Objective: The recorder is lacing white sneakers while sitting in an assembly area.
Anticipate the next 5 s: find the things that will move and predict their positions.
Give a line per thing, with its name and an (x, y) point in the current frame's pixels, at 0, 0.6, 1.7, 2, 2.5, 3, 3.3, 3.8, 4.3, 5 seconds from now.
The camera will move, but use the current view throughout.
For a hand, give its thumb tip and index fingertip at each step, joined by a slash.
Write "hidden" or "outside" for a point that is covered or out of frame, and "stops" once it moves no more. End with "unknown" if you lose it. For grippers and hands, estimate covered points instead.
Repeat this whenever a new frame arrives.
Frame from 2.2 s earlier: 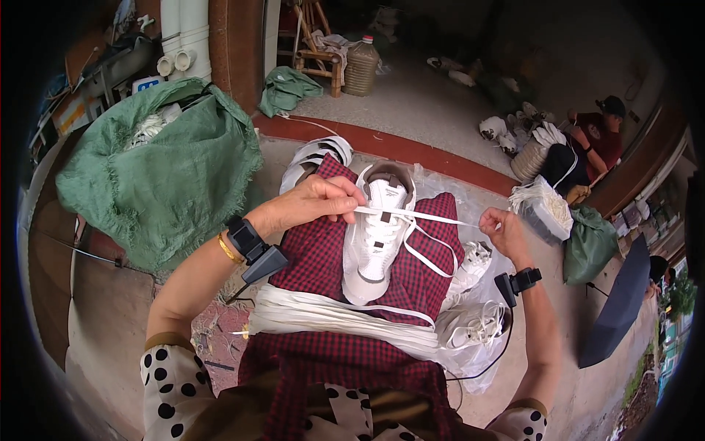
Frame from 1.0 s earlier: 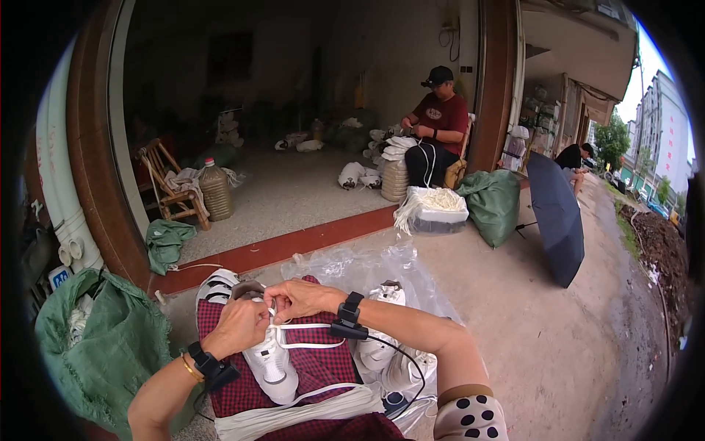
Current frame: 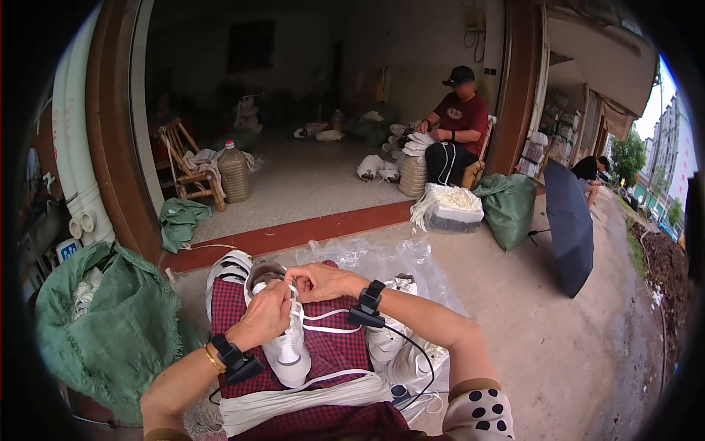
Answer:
white shoelace: (297, 316) (286, 297) (280, 299) stops
left hand: (286, 301)/(285, 297) (278, 276)/(282, 274) (178, 310)/(178, 307) (221, 298)/(223, 287) (251, 303)/(249, 295) (249, 302)/(246, 298) (237, 304)/(235, 298) (225, 303)/(224, 301) (202, 306)/(209, 293) (177, 315)/(177, 307)
right hand: (300, 299)/(292, 288) (300, 289)/(295, 296) (336, 273)/(323, 263) (319, 311)/(308, 305) (325, 294)/(312, 283) (315, 278)/(314, 275) (320, 277)/(314, 269) (341, 278)/(338, 273) (350, 280)/(347, 275) (373, 271)/(370, 268)

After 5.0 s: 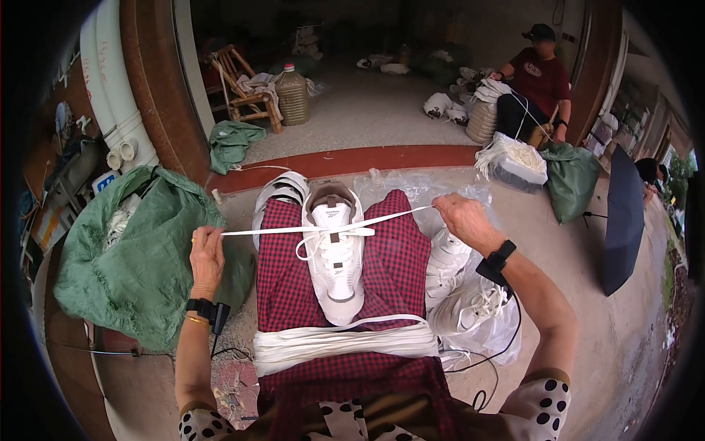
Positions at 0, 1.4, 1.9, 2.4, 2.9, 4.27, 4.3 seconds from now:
left hand: (217, 240)/(219, 231) (303, 230)/(304, 220) (312, 230)/(313, 219) (310, 230)/(309, 220) (309, 227)/(307, 217) (285, 212)/(291, 211) (288, 214)/(294, 213)
right hand: (440, 211)/(438, 207) (361, 219)/(349, 203) (359, 215)/(363, 210) (309, 173)/(318, 177) (327, 222)/(323, 213) (364, 192)/(365, 190) (375, 191)/(376, 188)

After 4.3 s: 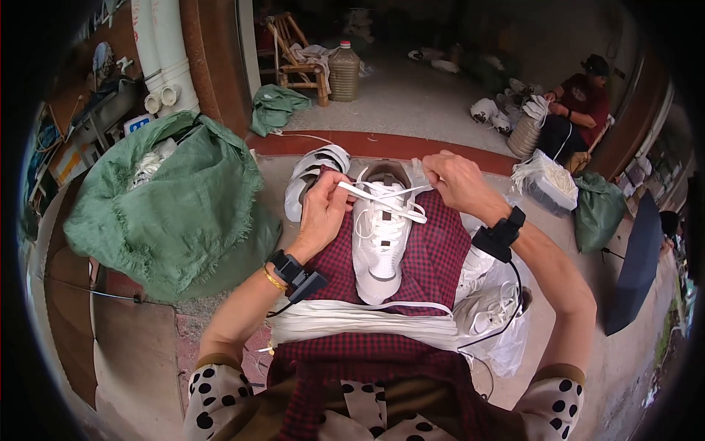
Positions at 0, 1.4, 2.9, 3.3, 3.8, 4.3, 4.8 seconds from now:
white sneaker upper with brown collar: (381, 234) (380, 234) (369, 249) hidden hidden hidden hidden
white shoelace: (386, 203) (384, 223) hidden hidden hidden hidden hidden
stack of laced white sneaker uppers: hidden hidden (430, 202) (395, 230) (370, 230) (365, 233) (398, 195)
left hand: (345, 185)/(349, 185) (346, 177)/(355, 173) (388, 185)/(370, 196) (381, 213)/(379, 197) (357, 163)/(376, 178) (371, 180)/(376, 194) (390, 129)/(401, 139)
right hand: (433, 181)/(435, 179) (392, 184)/(406, 183) (461, 163)/(453, 168) (434, 222)/(431, 207) (388, 227)/(386, 207) (400, 266)/(394, 238) (445, 210)/(429, 184)

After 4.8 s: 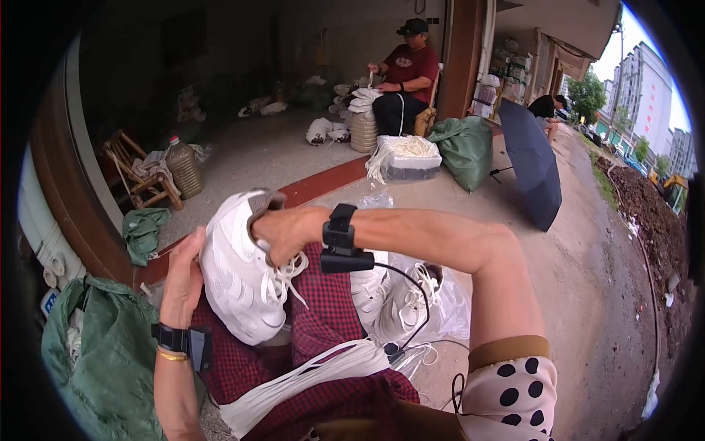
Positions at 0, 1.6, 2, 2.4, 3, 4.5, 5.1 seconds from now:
stack of laced white sneaker uppers: (247, 270) (326, 255) stops
stack of unlaced white sneaker uppers: hidden (195, 276) (199, 281) (198, 278) (184, 209) (248, 303) (224, 262)
left hand: (198, 228)/(216, 226) (211, 304)/(212, 307) (222, 278)/(215, 280) (217, 272)/(217, 267) (194, 224)/(198, 210) (226, 273)/(230, 255) (222, 282)/(228, 265)
right hand: (278, 263)/(259, 247) (299, 236)/(299, 234) (217, 241)/(225, 237) (211, 248)/(219, 250) (211, 170)/(215, 184) (336, 285)/(336, 296) (430, 398)/(437, 403)

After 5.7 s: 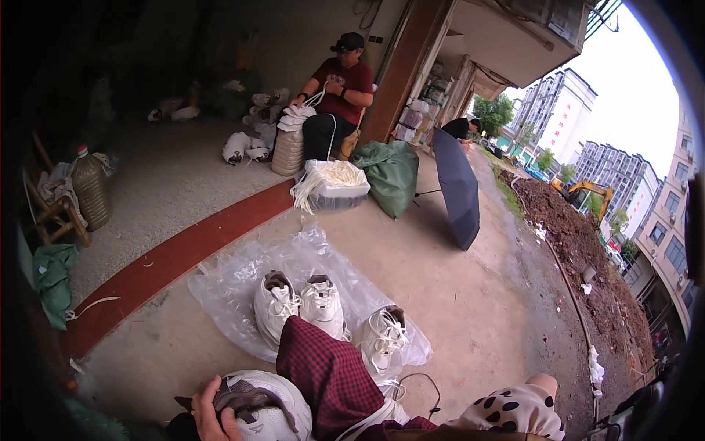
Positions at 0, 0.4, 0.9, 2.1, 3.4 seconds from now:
left hand: (228, 409)/(216, 380) (223, 405)/(213, 375) (214, 396)/(206, 368) (251, 388)/(209, 377) (256, 415)/(197, 390)
right hand: (426, 423)/(429, 424) (441, 426)/(445, 427) (458, 439)/(461, 440) (265, 388)/(253, 368) (257, 379)/(247, 358)

